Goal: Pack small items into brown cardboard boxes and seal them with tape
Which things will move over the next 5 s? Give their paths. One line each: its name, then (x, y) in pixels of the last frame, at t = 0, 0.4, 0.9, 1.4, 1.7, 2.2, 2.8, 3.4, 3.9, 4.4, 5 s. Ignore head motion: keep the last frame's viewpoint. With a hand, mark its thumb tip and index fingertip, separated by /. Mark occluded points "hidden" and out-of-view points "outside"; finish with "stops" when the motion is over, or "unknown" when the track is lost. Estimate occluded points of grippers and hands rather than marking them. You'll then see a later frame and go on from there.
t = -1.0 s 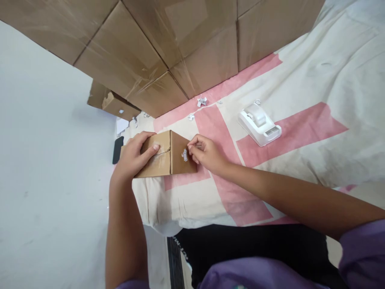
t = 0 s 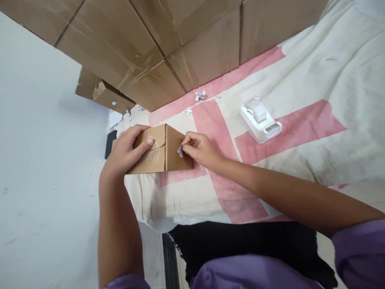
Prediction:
right hand: (182, 147)/(187, 148) (183, 147)/(188, 148) (182, 149)/(187, 150) (183, 149)/(188, 150) (185, 147)/(192, 148) (185, 147)/(183, 149) (185, 154)/(183, 149) stops

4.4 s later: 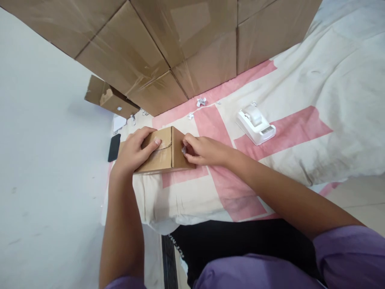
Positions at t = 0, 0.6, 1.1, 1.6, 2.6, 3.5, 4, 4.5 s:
right hand: (188, 157)/(187, 150) (188, 155)/(189, 148) (190, 154)/(189, 147) (189, 151)/(190, 147) (186, 153)/(191, 147) (187, 152)/(190, 145) (186, 153)/(196, 153) (191, 156)/(196, 155)

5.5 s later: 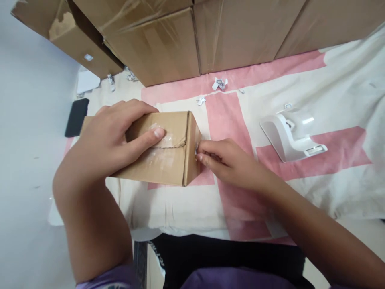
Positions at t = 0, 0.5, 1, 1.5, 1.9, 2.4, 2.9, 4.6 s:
crumpled white label scrap: (196, 153) (198, 150) (196, 151) (198, 149) (198, 149) (196, 152) (193, 147) (194, 143)
left hand: (164, 130)/(157, 125) (164, 130)/(158, 126) (162, 130)/(157, 123) (159, 130)/(156, 124) (160, 129)/(156, 124) (160, 129)/(157, 123) (160, 129)/(155, 122) (157, 127)/(152, 122)
right hand: (201, 158)/(211, 166) (202, 161)/(214, 169) (197, 155)/(207, 164) (202, 159)/(218, 164) (204, 159)/(219, 163) (201, 165)/(215, 172) (198, 158)/(198, 162) (195, 153)/(202, 163)

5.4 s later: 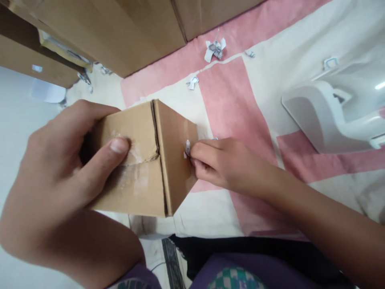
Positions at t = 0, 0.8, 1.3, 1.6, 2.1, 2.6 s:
small brown cardboard box: (138, 159) (136, 154) (140, 154) (140, 154) (144, 156) (116, 192)
crumpled white label scrap: (187, 149) (188, 149) (189, 149) (188, 148) (195, 140) (245, 96)
right hand: (195, 160)/(195, 168) (195, 162)/(199, 170) (196, 162)/(199, 160) (198, 156)/(197, 160) (209, 140)/(209, 149) (253, 98)/(241, 116)

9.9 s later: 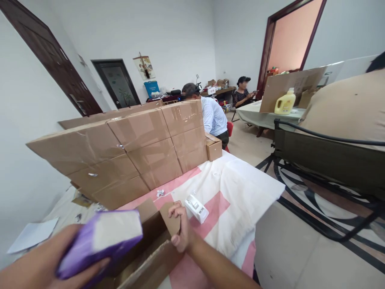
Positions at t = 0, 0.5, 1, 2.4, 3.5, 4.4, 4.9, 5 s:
small brown cardboard box: (143, 249) (133, 242) (127, 262) (130, 268) (133, 248) (130, 233) stops
purple tissue pack: hidden hidden (104, 243) (139, 256) hidden hidden hidden hidden
right hand: (171, 245)/(174, 220) (167, 237)/(175, 220) (172, 225)/(176, 215) (176, 223)/(181, 200) (152, 227)/(147, 229) (195, 201)/(200, 208) (201, 213)/(212, 219) (202, 214)/(212, 223)

